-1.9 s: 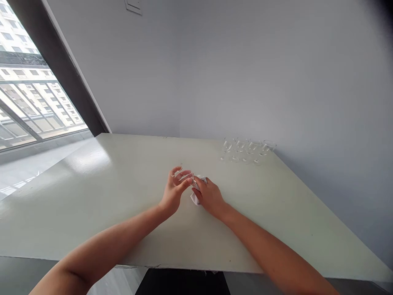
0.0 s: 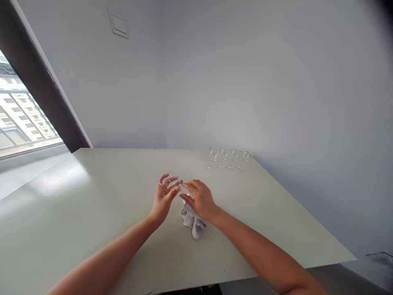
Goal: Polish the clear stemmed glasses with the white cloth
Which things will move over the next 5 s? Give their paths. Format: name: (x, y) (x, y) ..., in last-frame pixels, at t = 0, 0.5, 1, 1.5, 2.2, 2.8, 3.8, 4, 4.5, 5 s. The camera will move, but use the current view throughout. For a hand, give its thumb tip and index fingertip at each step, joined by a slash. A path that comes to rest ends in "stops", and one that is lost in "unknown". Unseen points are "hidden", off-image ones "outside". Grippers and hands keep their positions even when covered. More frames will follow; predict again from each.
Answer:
white cloth: (193, 220) (198, 214) (205, 218) (203, 216) (189, 202) (182, 210) (138, 160) (94, 171) outside (125, 204)
clear stemmed glass: (176, 188) (200, 169) (203, 161) stops
left hand: (177, 186)/(169, 176) (197, 212)/(192, 187) (200, 230)/(204, 208) (196, 218)/(198, 209) (172, 175)/(172, 176) (184, 204)/(183, 192) (148, 164)/(145, 158) (109, 172)/(103, 167) (17, 234)/(14, 224) (137, 214)/(137, 197)
right hand: (183, 193)/(182, 186) (197, 176)/(197, 174) (201, 164)/(201, 163) (214, 176)/(213, 178) (211, 213)/(212, 210) (198, 213)/(195, 218) (199, 215)/(198, 221) (198, 217)/(197, 222) (200, 215)/(199, 221) (193, 217)/(193, 223)

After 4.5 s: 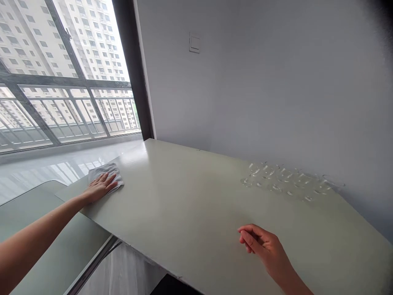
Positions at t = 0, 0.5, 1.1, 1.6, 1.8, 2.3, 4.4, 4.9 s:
white cloth: (106, 178) (172, 188) (220, 206) (318, 226) outside (308, 287) (244, 237) (244, 237)
clear stemmed glass: (251, 173) (251, 173) (251, 173) (251, 173) (251, 173) (251, 173) hidden (177, 152)
left hand: (116, 182)/(115, 175) (179, 200)/(181, 186) (198, 188)/(197, 180) (200, 191)/(198, 182) (199, 191)/(197, 183) (202, 192)/(200, 185) unknown
right hand: (244, 231)/(239, 236) (234, 229)/(231, 235) (209, 214)/(209, 201) (303, 227)/(302, 217) (372, 272)/(373, 259) outside/(288, 268) (236, 218)/(233, 221) (236, 218)/(233, 220)

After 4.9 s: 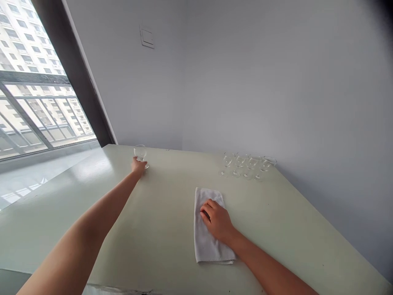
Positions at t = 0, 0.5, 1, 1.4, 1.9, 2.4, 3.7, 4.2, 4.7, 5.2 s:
clear stemmed glass: (227, 164) (227, 164) (219, 165) (149, 171) (133, 167) stops
clear stemmed glass: (239, 166) (239, 166) (239, 166) (239, 166) (239, 166) (239, 166) (179, 176) (136, 175) (122, 175) (122, 174)
left hand: (146, 159)/(140, 158) (212, 171)/(209, 164) (223, 172)/(220, 169) (157, 172)/(154, 170) (141, 169)/(138, 167) (134, 173)/(128, 171) (173, 195)/(175, 188) (143, 180)/(143, 178) (129, 177)/(129, 175) (131, 177)/(130, 174)
right hand: (204, 212)/(202, 215) (204, 213)/(202, 213) (205, 213)/(202, 213) (204, 214)/(201, 215) (204, 214)/(201, 216) (203, 215)/(200, 216) (177, 187)/(180, 170) (190, 191)/(188, 180) (228, 188)/(227, 184) (232, 187)/(232, 184)

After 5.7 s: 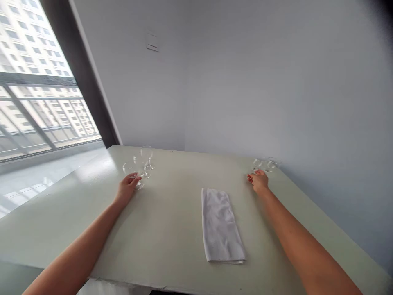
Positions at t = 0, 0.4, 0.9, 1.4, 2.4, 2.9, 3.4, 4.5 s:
clear stemmed glass: (256, 169) (252, 169) (218, 169) (171, 201) (126, 184) (125, 186) stops
clear stemmed glass: (269, 167) (269, 167) (269, 167) (269, 167) (269, 167) (268, 170) (232, 166) (110, 206)
left hand: (140, 177)/(138, 174) (140, 179)/(140, 177) (134, 184)/(135, 179) (181, 211)/(185, 204) (135, 189)/(134, 189) unknown
right hand: (250, 175)/(255, 168) (245, 171)/(249, 170) (211, 176)/(211, 174) (174, 212)/(171, 193) (263, 183)/(265, 179) (259, 174)/(263, 171) (225, 174)/(227, 169) (222, 203)/(219, 197)

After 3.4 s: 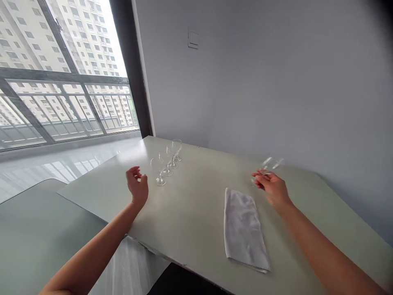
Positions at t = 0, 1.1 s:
clear stemmed glass: (266, 169) (149, 183)
left hand: (146, 176)/(141, 168) (157, 188)/(157, 188)
right hand: (256, 177)/(258, 172) (249, 205)/(246, 199)

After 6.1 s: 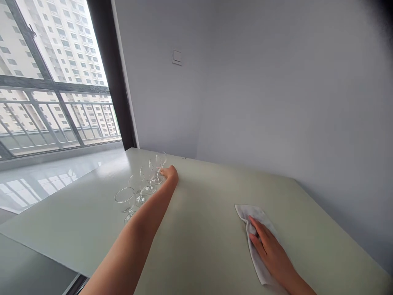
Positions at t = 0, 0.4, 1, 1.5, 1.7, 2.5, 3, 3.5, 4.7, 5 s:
white cloth: (258, 240) (259, 237) (231, 222) (217, 209) (218, 216) (228, 224) (231, 224) (228, 219) (226, 222) (230, 230)
clear stemmed glass: hidden hidden (204, 185) (206, 196) (212, 202) (215, 223) (220, 219) (221, 213) (221, 215) (219, 225)
right hand: (253, 236)/(250, 219) (250, 234)/(248, 223) (247, 208)/(245, 207) (218, 206)/(212, 196) (218, 214)/(211, 208) (230, 232)/(225, 234) (233, 228)/(226, 228) (231, 220)/(225, 220) (227, 223)/(221, 230) (231, 243)/(231, 245)

